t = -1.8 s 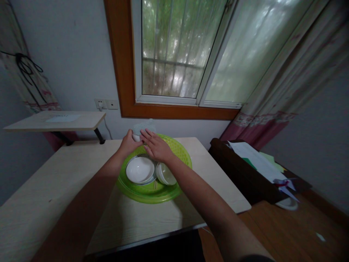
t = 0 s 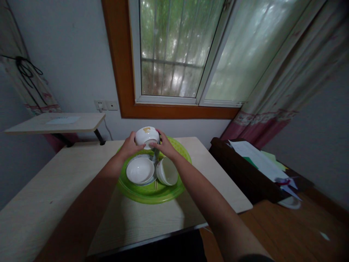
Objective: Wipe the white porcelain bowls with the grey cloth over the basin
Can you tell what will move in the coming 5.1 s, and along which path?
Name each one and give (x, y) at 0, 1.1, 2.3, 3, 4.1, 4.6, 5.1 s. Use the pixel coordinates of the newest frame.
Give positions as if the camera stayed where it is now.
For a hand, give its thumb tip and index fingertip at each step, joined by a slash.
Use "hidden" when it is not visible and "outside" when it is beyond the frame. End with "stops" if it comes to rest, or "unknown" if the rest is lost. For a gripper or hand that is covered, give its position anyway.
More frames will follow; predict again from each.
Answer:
grey cloth: (156, 153) (150, 131) (147, 131) (148, 126) (148, 131) (158, 150) (158, 154)
right hand: (150, 144)/(156, 130) (148, 148)/(144, 136) (145, 148)/(139, 139) (148, 145)/(143, 135) (147, 146)/(140, 137) (156, 137)/(155, 130) (151, 144)/(155, 130)

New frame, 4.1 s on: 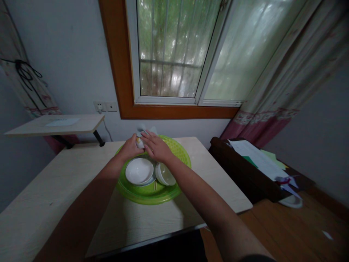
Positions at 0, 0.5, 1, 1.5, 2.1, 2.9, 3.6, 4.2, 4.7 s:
grey cloth: (147, 132) (157, 151) (157, 154) (154, 131) (143, 132) (151, 146) (149, 133) (154, 153) (147, 132)
right hand: (146, 147)/(139, 138) (155, 137)/(154, 130) (150, 145)/(154, 131) (145, 147)/(147, 131) (143, 148)/(137, 140) (152, 138)/(152, 130) (143, 147)/(139, 136) (151, 138)/(150, 129) (144, 147)/(140, 136)

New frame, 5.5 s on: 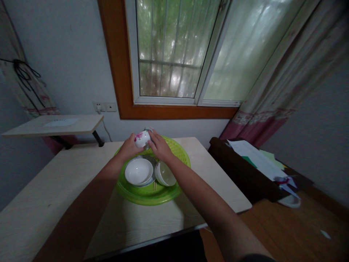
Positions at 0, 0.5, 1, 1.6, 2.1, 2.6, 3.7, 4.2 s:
grey cloth: (150, 132) (155, 151) (144, 132) (156, 148) (142, 131) (154, 150) (150, 132) (151, 138)
right hand: (148, 142)/(147, 131) (153, 137)/(151, 130) (141, 149)/(138, 138) (156, 135)/(153, 131) (142, 148)/(137, 137) (148, 141)/(151, 130) (145, 148)/(146, 131) (150, 140)/(149, 129)

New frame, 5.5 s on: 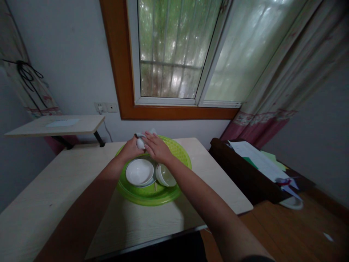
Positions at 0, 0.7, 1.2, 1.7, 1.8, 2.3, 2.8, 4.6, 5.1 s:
white porcelain bowl with flower pattern: (141, 143) (147, 138) (146, 140) (142, 142) (142, 140) (141, 137) (141, 133) (151, 143) (148, 144)
grey cloth: (147, 135) (156, 153) (153, 132) (145, 133) (147, 131) (146, 130) (153, 145) (157, 157) (157, 156)
left hand: (146, 149)/(143, 138) (145, 146)/(138, 140) (145, 149)/(141, 139) (146, 150)/(142, 139) (145, 147)/(139, 139) (144, 144)/(136, 139) (143, 142)/(133, 137) (141, 148)/(144, 137) unknown
right hand: (146, 147)/(140, 137) (149, 144)/(155, 130) (149, 147)/(151, 130) (144, 149)/(140, 136) (146, 145)/(144, 132) (147, 145)/(142, 135) (155, 137)/(152, 131) (161, 143)/(157, 140) (158, 139)/(154, 136)

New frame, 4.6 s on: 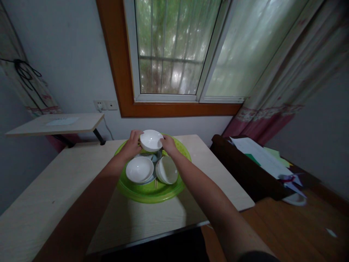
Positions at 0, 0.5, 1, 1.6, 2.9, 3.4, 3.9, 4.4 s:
white porcelain bowl with flower pattern: (151, 140) (148, 142) (147, 142) (145, 143) (145, 143) (144, 143) (145, 143) (144, 140)
grey cloth: (157, 154) (158, 153) (158, 139) (153, 136) (146, 139) (146, 144) (146, 140) (146, 145)
right hand: (161, 140)/(157, 138) (158, 137)/(154, 134) (161, 131)/(157, 129) (156, 138)/(153, 127) (143, 151)/(143, 146) (148, 146)/(146, 143) (142, 153)/(141, 145) (141, 151)/(148, 150)

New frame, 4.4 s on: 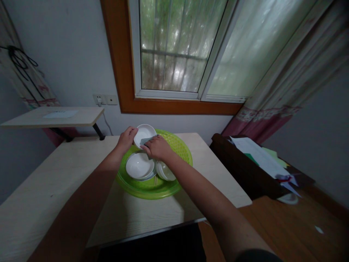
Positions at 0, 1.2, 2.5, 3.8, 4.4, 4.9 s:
grey cloth: (147, 141) (145, 142) (141, 144) (142, 141) (149, 133) (147, 134)
left hand: (137, 130)/(138, 133) (136, 129)/(137, 134) (136, 129)/(137, 130) (134, 127)/(134, 126) (136, 132)/(137, 129) (135, 129)/(134, 129)
right hand: (142, 148)/(148, 147) (143, 154)/(143, 148) (141, 154)/(139, 145) (144, 150)/(139, 141) (152, 140)/(149, 139) (150, 143)/(148, 141)

